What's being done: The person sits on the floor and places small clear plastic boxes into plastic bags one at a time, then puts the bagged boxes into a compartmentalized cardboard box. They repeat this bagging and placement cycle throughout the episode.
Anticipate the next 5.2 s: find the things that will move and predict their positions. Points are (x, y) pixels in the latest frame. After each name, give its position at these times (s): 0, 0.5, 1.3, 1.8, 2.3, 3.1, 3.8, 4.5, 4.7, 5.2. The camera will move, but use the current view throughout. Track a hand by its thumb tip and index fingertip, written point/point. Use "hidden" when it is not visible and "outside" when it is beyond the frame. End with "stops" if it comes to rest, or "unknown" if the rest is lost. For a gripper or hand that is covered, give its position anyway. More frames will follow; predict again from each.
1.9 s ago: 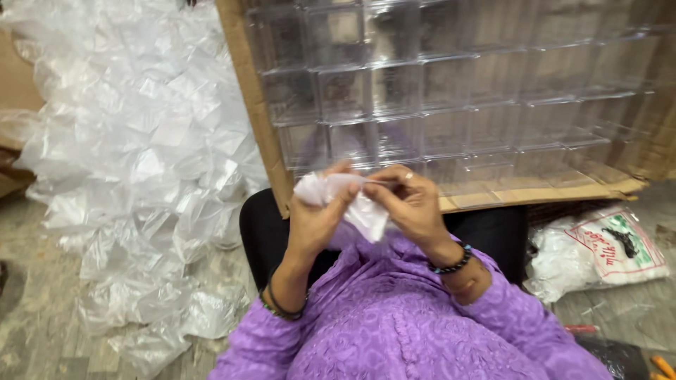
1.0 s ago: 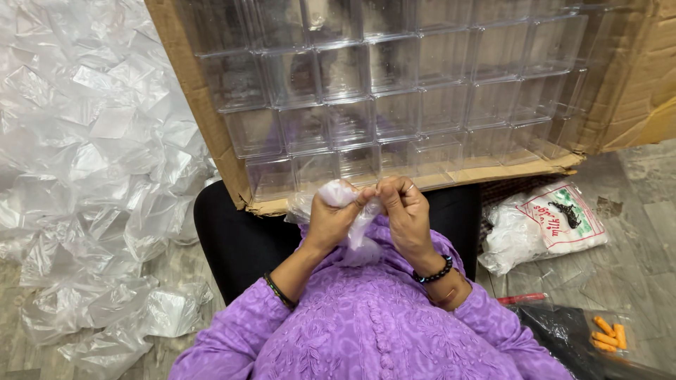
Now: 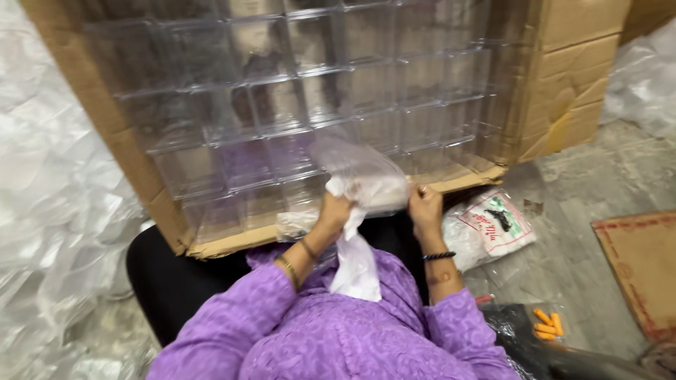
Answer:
thin translucent plastic bag: (359, 195) (329, 261) hidden hidden (268, 232) (269, 276) (273, 273) (230, 276) (226, 271) (277, 204)
small clear plastic box: hidden hidden outside outside (300, 202) (289, 236) (287, 234) (270, 209) (270, 209) (301, 182)
small clear plastic box: hidden hidden (494, 18) (494, 18) (494, 18) (494, 18) (494, 18) (494, 18) (497, 19) (503, 58)
left hand: (355, 193)/(356, 188) (329, 238)/(344, 244) (72, 126)/(67, 127) (65, 161)/(50, 149) (272, 198)/(283, 159) (288, 263)/(272, 205) (295, 255)/(279, 205) (228, 237)/(233, 235) (226, 231)/(229, 232) (306, 187)/(300, 163)
right hand: (407, 185)/(404, 197) (364, 212)/(362, 206) outside outside (317, 195)/(316, 171) (302, 275)/(309, 214) (301, 271)/(305, 216) (311, 180)/(303, 154) (458, 41)/(484, 19) (481, 88)/(484, 92)

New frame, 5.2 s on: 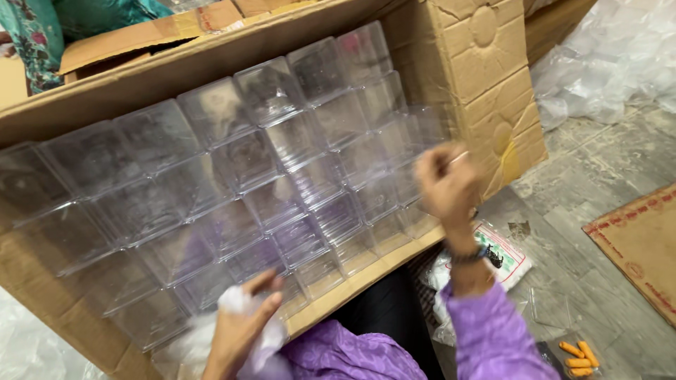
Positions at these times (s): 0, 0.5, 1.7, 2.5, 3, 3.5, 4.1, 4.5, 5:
thin translucent plastic bag: (254, 327) (249, 337) (236, 299) (280, 354) (302, 347) (297, 371) (314, 353) (299, 358) (335, 324)
small clear plastic box: (272, 296) (272, 303) (276, 291) (294, 312) (313, 313) (310, 328) (315, 306) (251, 342) (251, 342)
small clear plastic box: (428, 132) (413, 117) (413, 123) (426, 125) (441, 116) (370, 304) (359, 328) (379, 304) (381, 289)
left hand: (279, 301)/(270, 271) (251, 315)/(250, 267) (240, 300)/(252, 256) (281, 317)/(276, 268) (301, 315)/(301, 265) (291, 338)/(305, 292) (310, 283)/(313, 262) (323, 330)/(312, 304) (360, 291)/(345, 287)
right hand: (421, 156)/(425, 159) (366, 104)/(403, 69) (414, 123)/(414, 111) (414, 122)/(429, 100) (434, 127)/(451, 99) (384, 292)/(390, 269) (359, 355)/(360, 309) (389, 318)/(398, 293) (392, 291)/(393, 295)

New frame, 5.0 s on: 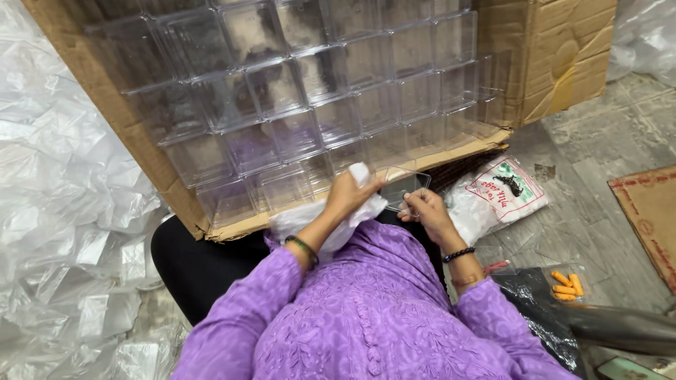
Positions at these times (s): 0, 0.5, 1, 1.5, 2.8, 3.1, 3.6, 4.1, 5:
thin translucent plastic bag: (354, 209) (357, 228) (309, 245) (306, 248) (299, 255) (294, 259) (306, 270) (272, 255) (312, 226)
small clear plastic box: (401, 188) (402, 184) (323, 203) (323, 205) (326, 226) (324, 217) (340, 229) (326, 173) (324, 167)
small clear plastic box: (490, 79) (490, 79) (490, 79) (490, 79) (490, 79) (490, 79) (490, 79) (490, 79) (474, 87)
left hand: (383, 183)/(368, 180) (381, 202)/(368, 190) (287, 203)/(307, 169) (326, 229)/(303, 168) (311, 215)/(331, 202) (321, 240)/(305, 193) (320, 242)/(317, 223) (277, 222)/(273, 235) (335, 195)/(328, 208)
right hand: (410, 195)/(409, 200) (392, 198)/(400, 174) (357, 220)/(357, 172) (340, 231)/(351, 181) (338, 262)/(330, 200) (339, 246)/(343, 196) (357, 233)/(356, 186) (348, 164)/(361, 135) (468, 105)/(500, 80)

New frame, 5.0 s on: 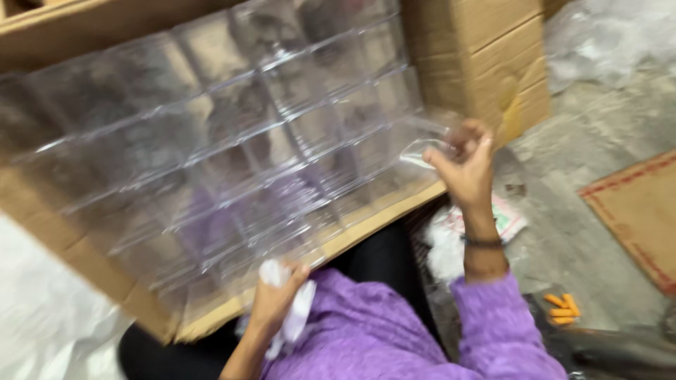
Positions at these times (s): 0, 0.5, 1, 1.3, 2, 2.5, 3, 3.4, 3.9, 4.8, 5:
thin translucent plastic bag: (290, 306) (280, 310) (278, 334) (277, 336) (274, 343) (272, 341) (272, 342) (256, 356) (256, 351) (255, 340) (256, 365)
small clear plastic box: (428, 142) (295, 270) (294, 290) (293, 295) (291, 309) (283, 312) (280, 318) (264, 334) (265, 332) (262, 333) (285, 357)
left hand: (309, 268)/(305, 281) (296, 283)/(295, 240) (301, 308)/(289, 252) (301, 314)/(286, 255) (300, 321)/(282, 260) (295, 314)/(283, 264) (304, 330)/(272, 259) (293, 349)/(272, 268) (292, 344)/(273, 264) (275, 318)/(272, 263) (285, 351)/(298, 299)
right hand: (426, 158)/(452, 130) (312, 294)/(310, 230) (309, 323)/(308, 248) (310, 324)/(307, 251) (313, 333)/(297, 263) (307, 339)/(293, 268) (313, 344)/(288, 263) (308, 348)/(287, 268) (310, 342)/(298, 261) (304, 300)/(291, 255) (325, 313)/(304, 283)

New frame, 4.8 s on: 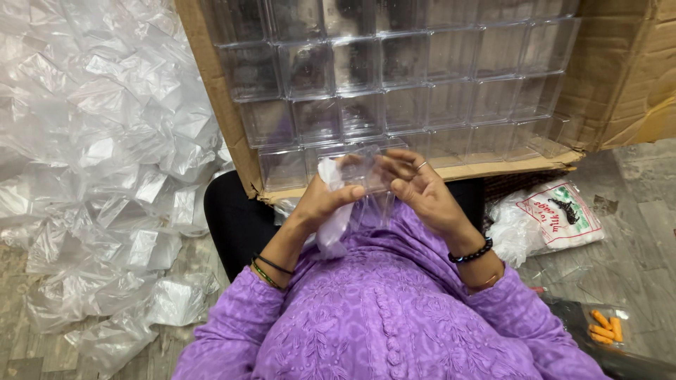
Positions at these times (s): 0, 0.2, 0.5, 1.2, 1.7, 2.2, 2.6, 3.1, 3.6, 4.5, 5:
thin translucent plastic bag: (333, 213) (329, 232) (298, 221) (272, 215) (342, 207) (340, 219) (330, 226) (326, 231) (318, 234) (322, 232) (324, 240)
small clear plastic box: (370, 190) (377, 221) (463, 158) (421, 156) stops
small clear plastic box: (560, 132) (560, 132) (560, 132) (565, 128) (547, 134) (383, 181) (375, 194) (371, 195) (356, 218) (356, 201) (375, 225)
left hand: (364, 197)/(363, 160) (363, 226)/(377, 198) (314, 189)/(298, 178) (282, 172)/(278, 170) (370, 185)/(370, 178) (371, 201)/(368, 163) (368, 221)/(361, 166) (366, 233)/(359, 169) (348, 201)/(362, 189) (360, 227)/(353, 173) (362, 236)/(362, 187)
right hand: (392, 193)/(386, 156) (396, 219)/(380, 191) (463, 174)/(486, 154) (539, 142)/(577, 118) (539, 175)/(560, 147) (383, 210)/(396, 159) (377, 224)/(391, 166) (376, 230)/(383, 171) (369, 250)/(371, 175) (363, 236)/(372, 164) (391, 226)/(389, 184)

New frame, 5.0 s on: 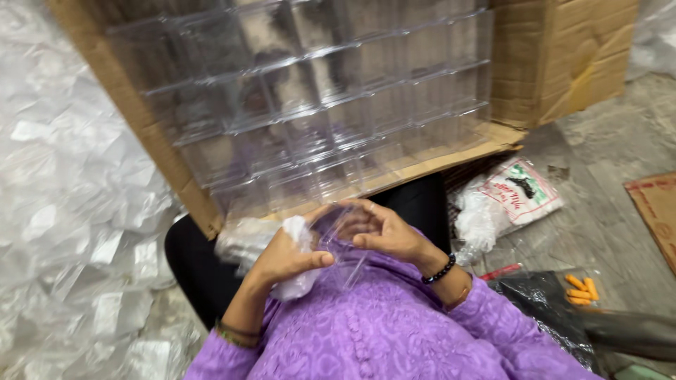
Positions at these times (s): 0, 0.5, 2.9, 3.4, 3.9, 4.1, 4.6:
thin translucent plastic bag: (296, 264) (259, 256) hidden hidden hidden (346, 230) (361, 184)
small clear plastic box: (340, 241) (407, 159) (410, 152) stops
left hand: (332, 252)/(326, 202) (258, 225)/(243, 216) unknown
right hand: (361, 236)/(352, 194) (412, 164)/(427, 145) (453, 39)/(458, 13) outside outside (453, 2)/outside outside

